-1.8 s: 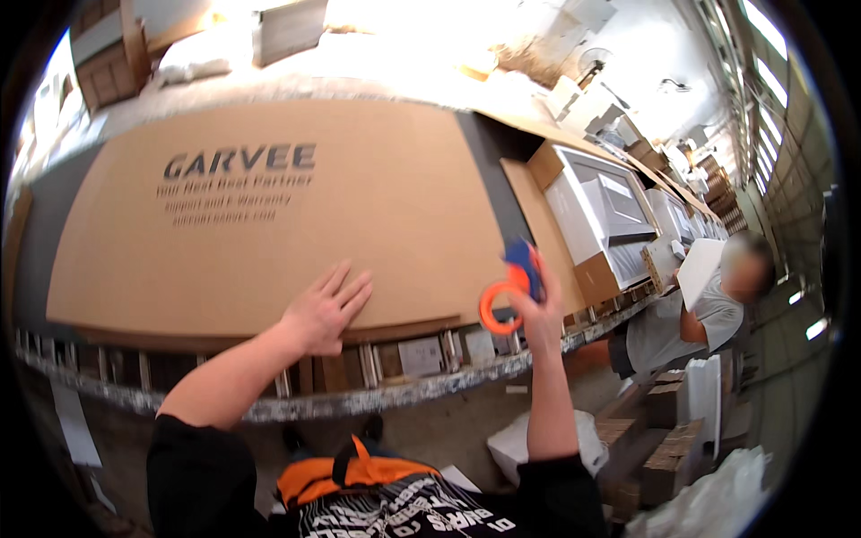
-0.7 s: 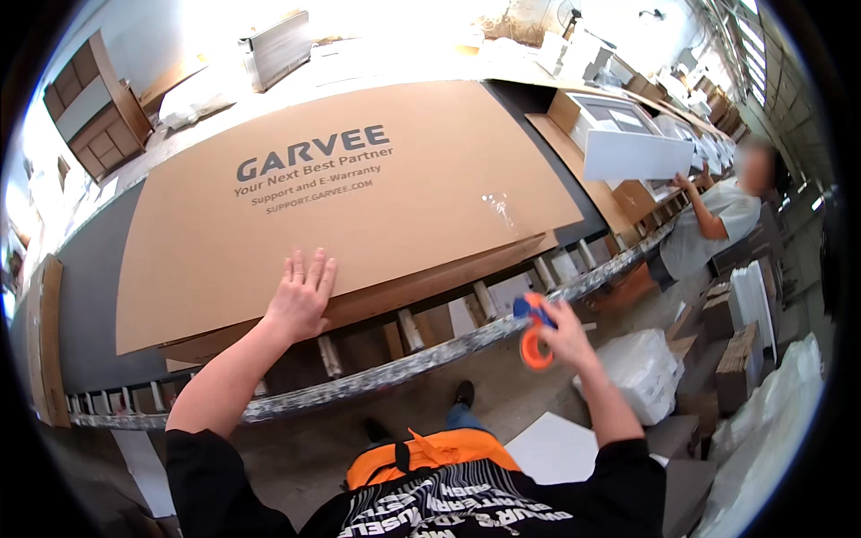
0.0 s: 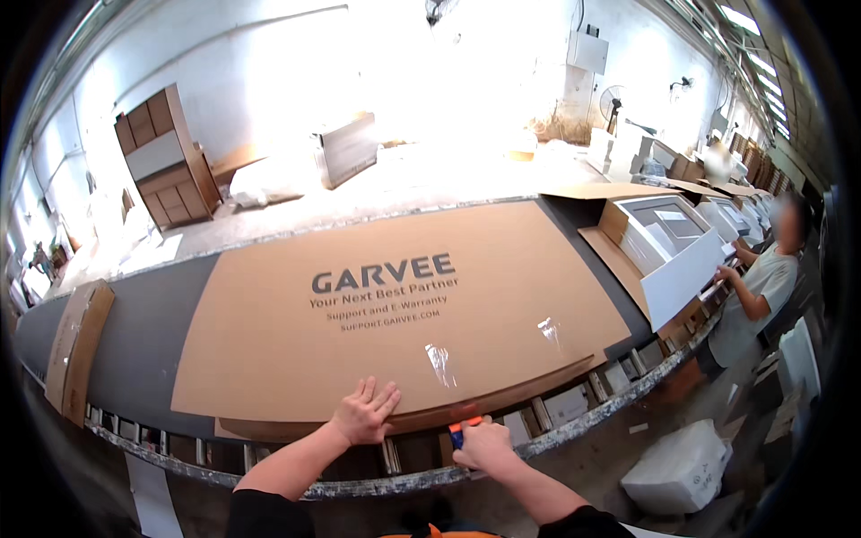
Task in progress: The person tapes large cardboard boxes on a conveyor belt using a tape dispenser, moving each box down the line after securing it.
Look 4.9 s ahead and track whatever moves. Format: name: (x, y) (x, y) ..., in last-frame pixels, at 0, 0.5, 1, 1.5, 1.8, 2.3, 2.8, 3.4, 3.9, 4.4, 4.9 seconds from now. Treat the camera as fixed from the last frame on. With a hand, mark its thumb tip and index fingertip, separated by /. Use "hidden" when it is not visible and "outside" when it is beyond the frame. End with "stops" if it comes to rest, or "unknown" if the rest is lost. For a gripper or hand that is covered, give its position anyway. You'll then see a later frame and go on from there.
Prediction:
orange and blue tape dispenser: (465, 430) (442, 454) (306, 351) (305, 436) (308, 477) (250, 457) (275, 468) (285, 476) (302, 428) (306, 428) (573, 365)
left hand: (383, 427)/(394, 395) (351, 431)/(352, 385) (297, 435)/(294, 400) (287, 434)/(286, 405) (264, 434)/(250, 400) (259, 434)/(246, 406) (250, 430)/(235, 402) (243, 444)/(248, 444) (208, 415)/(198, 412) (229, 417)/(228, 399) (374, 408)/(359, 375)
right hand: (459, 453)/(467, 438) (445, 459)/(448, 437) (315, 357)/(324, 338) (333, 458)/(344, 451) (306, 473)/(316, 453) (246, 456)/(262, 446) (293, 493)/(272, 461) (329, 493)/(284, 483) (345, 443)/(307, 433) (312, 451)/(301, 432) (594, 375)/(569, 374)

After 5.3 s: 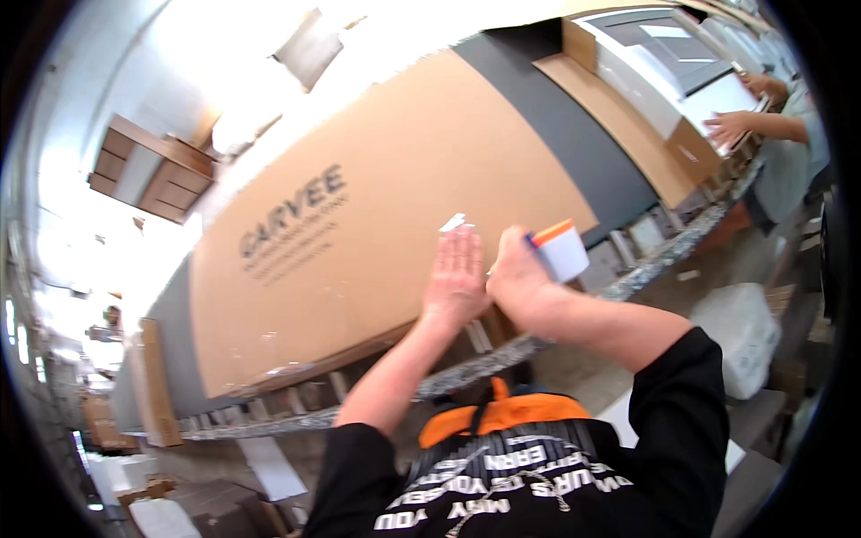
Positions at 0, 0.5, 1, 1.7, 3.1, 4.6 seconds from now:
large GARVEE cardboard box: (370, 229) (370, 229) (370, 229) (314, 244) (313, 262) (269, 322)
orange and blue tape dispenser: (554, 253) (569, 369) (393, 282) stops
left hand: (501, 283)/(478, 237) (462, 300)/(436, 253) (320, 354)/(277, 321) (232, 331)/(212, 306) (301, 346)/(280, 338) (270, 414)/(247, 400)
right hand: (532, 283)/(528, 267) (582, 361)/(566, 334) (462, 233)/(474, 223) (422, 336)/(439, 331) (374, 157)/(399, 145) (384, 439)/(363, 426)

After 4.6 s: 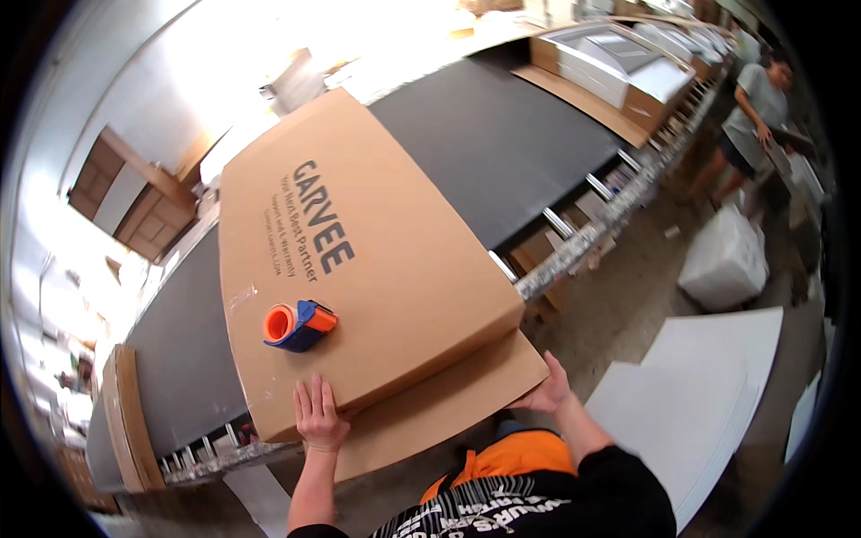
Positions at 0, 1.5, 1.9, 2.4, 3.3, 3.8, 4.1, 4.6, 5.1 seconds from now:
large GARVEE cardboard box: (350, 269) (324, 264) stops
orange and blue tape dispenser: (297, 325) (437, 280) (454, 275) (488, 386) (540, 393) (542, 115) (296, 302) (282, 395) (358, 435)
left hand: (353, 401)/(323, 379) (432, 368)/(419, 321) (426, 369)/(410, 324) (408, 373)/(396, 331) (333, 411)/(314, 364) (319, 414)/(299, 376) (313, 416)/(282, 371) (311, 424)/(264, 371) (308, 422)/(264, 375)
right hand: (550, 348)/(509, 356) (423, 282)/(430, 260) (448, 275)/(455, 234) (472, 379)/(482, 363) (538, 385)/(549, 362) (501, 73)/(540, 26) (273, 296)/(287, 271) (276, 400)/(287, 385) (339, 445)/(344, 433)

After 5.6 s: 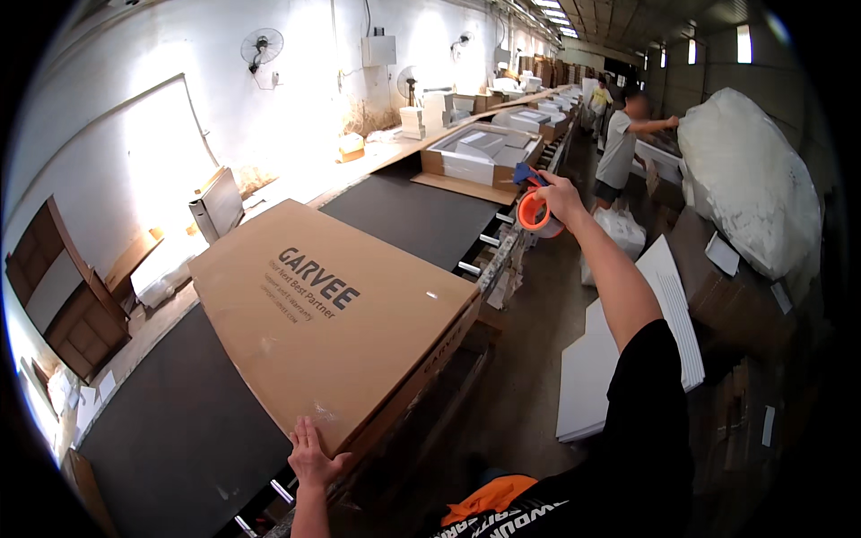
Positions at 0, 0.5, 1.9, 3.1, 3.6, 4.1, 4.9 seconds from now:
orange and blue tape dispenser: (535, 202) (497, 310) (384, 448) (322, 496) (269, 477) (381, 509) (349, 536)
left hand: (348, 458)/(306, 420) (414, 411)/(371, 371) (428, 371)/(430, 367) (352, 460)/(353, 458) (312, 488)/(346, 473) (298, 483)/(336, 460) (297, 489)/(322, 468)
right hand: (536, 202)/(535, 181) (507, 282)/(493, 278) (401, 425)/(412, 403) (319, 515)/(334, 493) (268, 493)/(280, 474) (376, 512)/(381, 491) outside/(357, 527)

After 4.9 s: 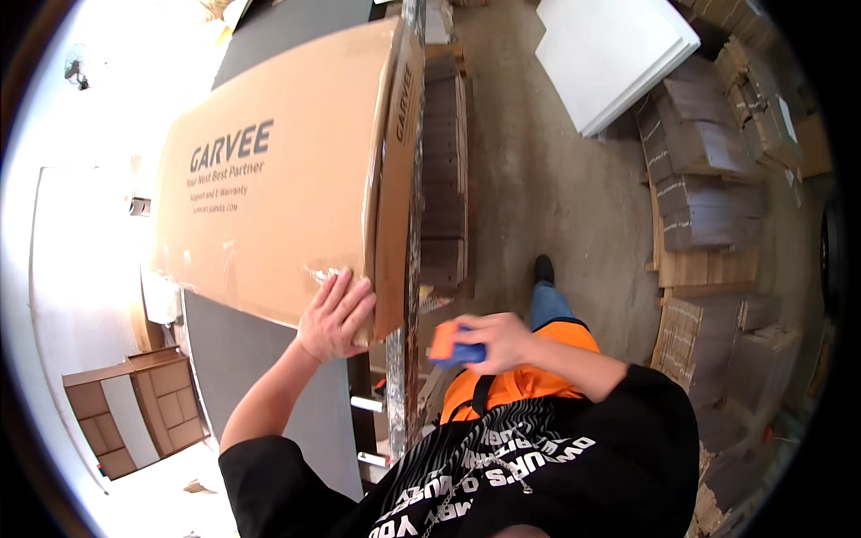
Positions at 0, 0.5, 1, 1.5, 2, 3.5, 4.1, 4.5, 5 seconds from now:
large GARVEE cardboard box: (282, 182) (282, 182) (282, 182) (282, 182) (282, 182) (268, 296) (253, 339) (242, 326) (280, 294)
orange and blue tape dispenser: (457, 347) (546, 160) (407, 36) (450, 218) outside (238, 395) stops
left hand: (372, 340)/(372, 295) (432, 150)/(438, 103) (433, 60)/(379, 37) (419, 60)/(409, 76) (426, 69)/(417, 77) (388, 400)/(434, 414) (300, 459)/(327, 462) (309, 417)/(311, 426) (337, 328)/(330, 341)
right hand: (476, 364)/(454, 336) (553, 165)/(551, 144) (411, 43)/(388, 46) (467, 165)/(438, 176) (468, 33)/(428, 32) (287, 78)/(289, 84) (375, 123)/(383, 120) (435, 309)/(422, 289) (251, 181)/(234, 157)

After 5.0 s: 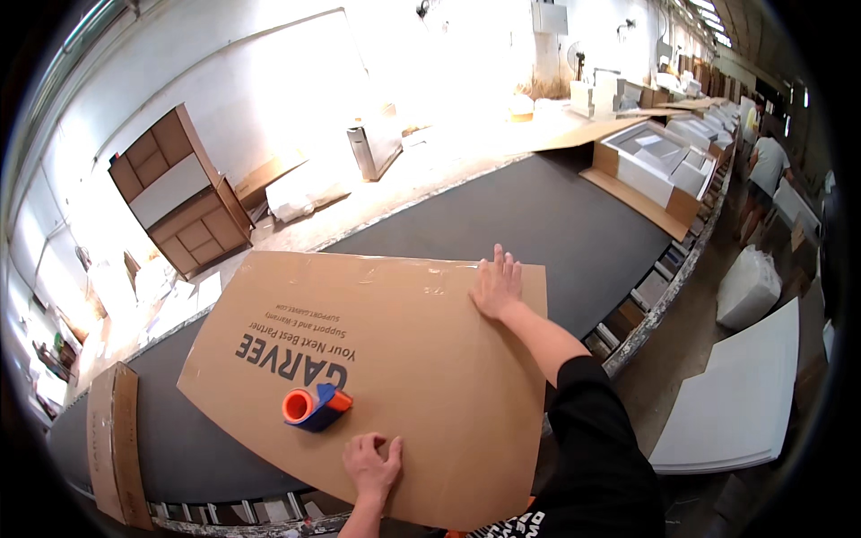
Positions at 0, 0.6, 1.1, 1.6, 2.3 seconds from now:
large GARVEE cardboard box: (383, 370) (366, 398) (343, 412) (333, 415) (333, 415)
left hand: (397, 446)/(381, 446) (363, 487)/(335, 477) outside/(376, 510) (379, 537)/(355, 523) (441, 521)/(433, 487)
right hand: (467, 293)/(478, 263) (486, 312)/(498, 308) (502, 469)/(535, 444) (519, 473)/(507, 479) (455, 477)/(464, 453)

